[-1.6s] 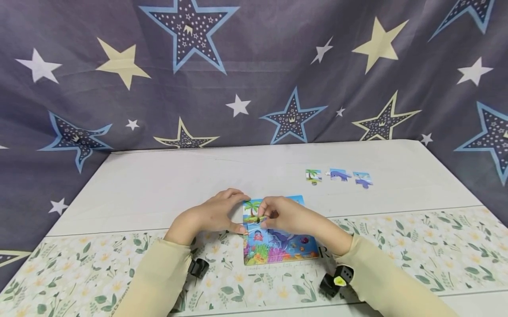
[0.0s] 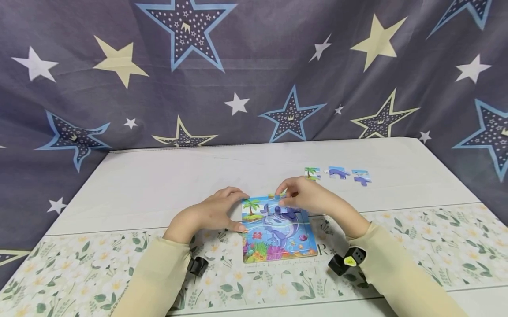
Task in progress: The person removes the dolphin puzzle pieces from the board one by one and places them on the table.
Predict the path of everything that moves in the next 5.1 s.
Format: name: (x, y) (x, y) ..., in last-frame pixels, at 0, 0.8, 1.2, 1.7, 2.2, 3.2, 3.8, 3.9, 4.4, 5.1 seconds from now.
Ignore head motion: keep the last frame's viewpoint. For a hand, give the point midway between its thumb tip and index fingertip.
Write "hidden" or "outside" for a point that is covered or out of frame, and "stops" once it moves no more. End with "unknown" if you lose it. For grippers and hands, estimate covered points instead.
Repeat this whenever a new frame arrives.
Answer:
blue water and island-shore puzzle piece: (277, 203) (307, 181) (314, 185) (314, 190) (315, 191) hidden hidden (316, 190) stops
right hand: (273, 200) (303, 179) (312, 180) (312, 185) (311, 182) (282, 190) (273, 206) (272, 209) (269, 217) (268, 220)

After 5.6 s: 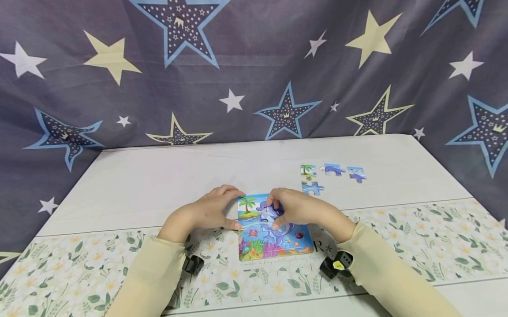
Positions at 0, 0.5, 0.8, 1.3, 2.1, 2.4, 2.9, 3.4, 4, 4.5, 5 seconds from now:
purple and white dolphin-belly puzzle piece: (271, 218) (271, 215) (271, 215) (276, 211) (303, 187) (316, 179) (330, 176) (336, 183) stops
right hand: (264, 217) (265, 213) (263, 211) (268, 202) (298, 180) (309, 172) (323, 168) (329, 173) (329, 176) (329, 175) (319, 171)

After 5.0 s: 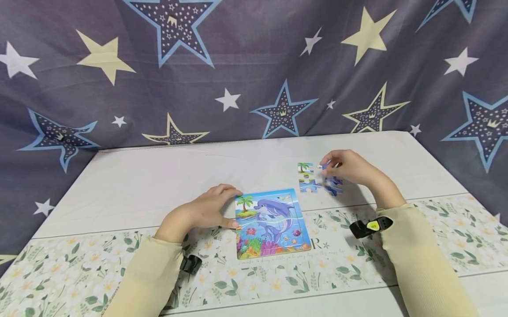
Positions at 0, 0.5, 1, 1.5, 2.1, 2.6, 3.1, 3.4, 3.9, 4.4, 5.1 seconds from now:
light blue dolphin-back puzzle piece: (291, 219) (291, 219) (291, 219) (291, 219) (291, 219) (285, 218) (284, 216) (284, 217) (286, 216) (287, 213) (303, 197)
right hand: (315, 169) (295, 180) (284, 192) (280, 204) (278, 216) (278, 216) (278, 215) (278, 214) (278, 213) (280, 208) (295, 192)

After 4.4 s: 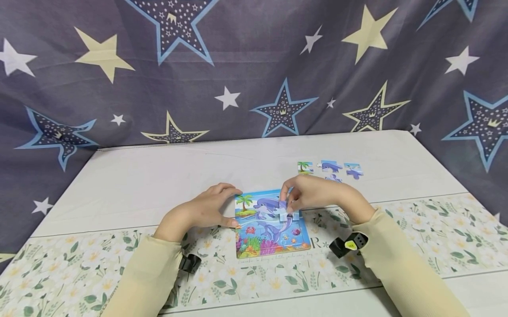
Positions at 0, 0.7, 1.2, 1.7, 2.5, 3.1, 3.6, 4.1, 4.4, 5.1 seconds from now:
light blue dolphin-back puzzle piece: (287, 212) (303, 196) (319, 185) (335, 180) (354, 176) (355, 179) (356, 181) stops
right hand: (279, 207) (295, 191) (311, 181) (327, 174) (346, 170) (348, 175) (349, 178) (350, 176) (336, 172) (295, 184)

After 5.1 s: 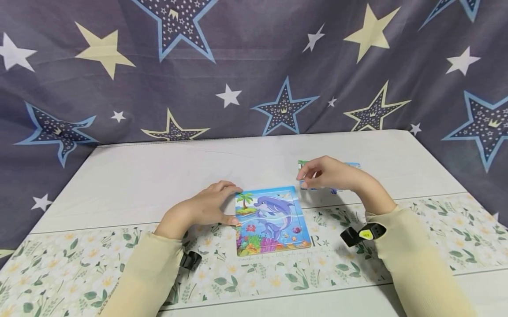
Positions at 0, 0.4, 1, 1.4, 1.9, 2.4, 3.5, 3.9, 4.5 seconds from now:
coral and red fish puzzle piece: (251, 240) (251, 240) (251, 240) (251, 240) (251, 240) (251, 239) (249, 232) (250, 231) (264, 223)
right hand: (295, 183) (277, 192) (255, 217) (250, 226) (248, 230) (248, 232) (245, 225) (245, 225) (258, 213)

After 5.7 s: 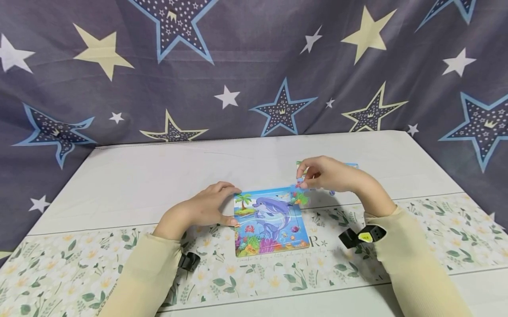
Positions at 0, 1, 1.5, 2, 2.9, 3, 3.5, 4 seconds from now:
coral and red fish puzzle piece: (300, 194) (310, 199) (309, 201) (311, 202) (309, 206) (309, 206) hidden hidden
right hand: (294, 183) (302, 189) (302, 193) (303, 192) (285, 196) (283, 198) (271, 215) (263, 230)

